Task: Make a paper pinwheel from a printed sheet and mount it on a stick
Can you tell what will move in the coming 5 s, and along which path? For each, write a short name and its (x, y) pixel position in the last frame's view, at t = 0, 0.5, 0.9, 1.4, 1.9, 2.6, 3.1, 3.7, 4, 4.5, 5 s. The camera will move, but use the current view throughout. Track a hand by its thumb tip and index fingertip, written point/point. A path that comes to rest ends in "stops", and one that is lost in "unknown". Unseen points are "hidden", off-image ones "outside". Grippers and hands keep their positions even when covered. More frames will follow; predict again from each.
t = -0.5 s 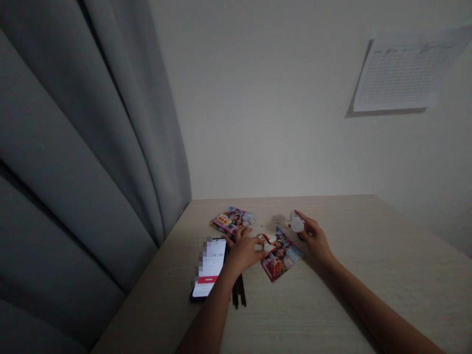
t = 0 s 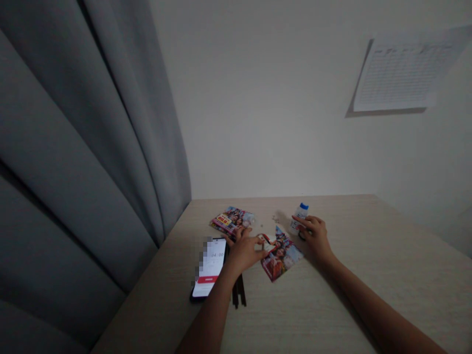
left hand: (267, 254)/(264, 246) (268, 254)/(263, 246) (267, 253)/(263, 245) (267, 251)/(261, 243) (267, 250)/(261, 243) (267, 250)/(260, 243) (268, 250)/(264, 233) (268, 251)/(270, 237) (267, 251)/(272, 239) stops
right hand: (301, 226)/(294, 218) (299, 226)/(289, 222) (297, 228)/(290, 223) (285, 253)/(278, 247) (284, 263)/(278, 257) (285, 255)/(278, 256) (280, 245)/(278, 240) (278, 246)/(277, 246) stops

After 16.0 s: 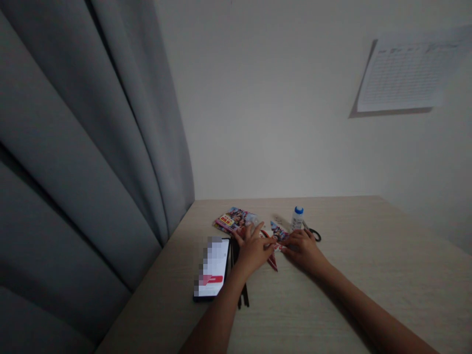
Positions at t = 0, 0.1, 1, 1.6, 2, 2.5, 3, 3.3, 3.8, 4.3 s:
left hand: (275, 247)/(277, 242) (275, 247)/(277, 242) (273, 247)/(274, 242) (273, 251)/(275, 238) (268, 250)/(271, 237) (264, 251)/(270, 233) (262, 248)/(263, 226) (258, 242)/(257, 223) (262, 240)/(258, 229) (272, 249)/(271, 245)
right hand: (283, 248)/(280, 246) (283, 248)/(280, 246) (283, 249)/(281, 246) (283, 249)/(281, 246) (284, 247)/(279, 244) (291, 249)/(283, 246) (292, 251)/(283, 246) (291, 252)/(284, 250) (299, 233)/(293, 226) (301, 233)/(290, 225)

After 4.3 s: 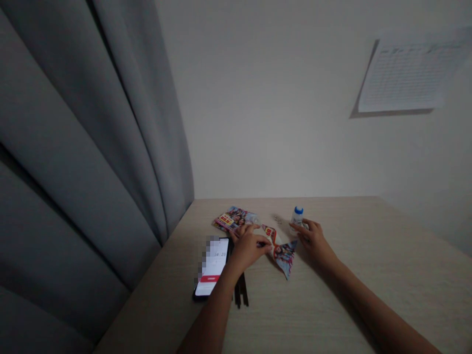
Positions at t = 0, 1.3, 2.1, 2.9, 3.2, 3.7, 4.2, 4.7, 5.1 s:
white glue bottle with blue cap: (297, 219) (287, 234) (279, 235) (287, 231) (288, 226) (293, 221) (297, 221) (294, 219) (293, 219)
left hand: (271, 249)/(271, 245) (267, 259)/(270, 251) stops
right hand: (300, 233)/(290, 225) (286, 237)/(285, 234) (276, 239)/(279, 236) (285, 231)/(284, 233) (290, 229)/(288, 229) (297, 226)/(296, 211) (296, 228)/(292, 221) (298, 232)/(287, 225) (293, 238)/(285, 226)

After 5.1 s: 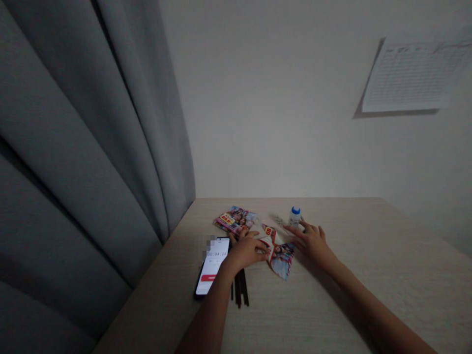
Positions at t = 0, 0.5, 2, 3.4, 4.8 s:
left hand: (269, 260)/(269, 253) (273, 264)/(270, 254) (270, 254)/(270, 251) (271, 251)/(275, 246) (270, 250)/(275, 245)
right hand: (294, 239)/(286, 227) (294, 255)/(290, 251) (283, 254)/(282, 257) (282, 253)/(279, 251) (283, 255)/(279, 251)

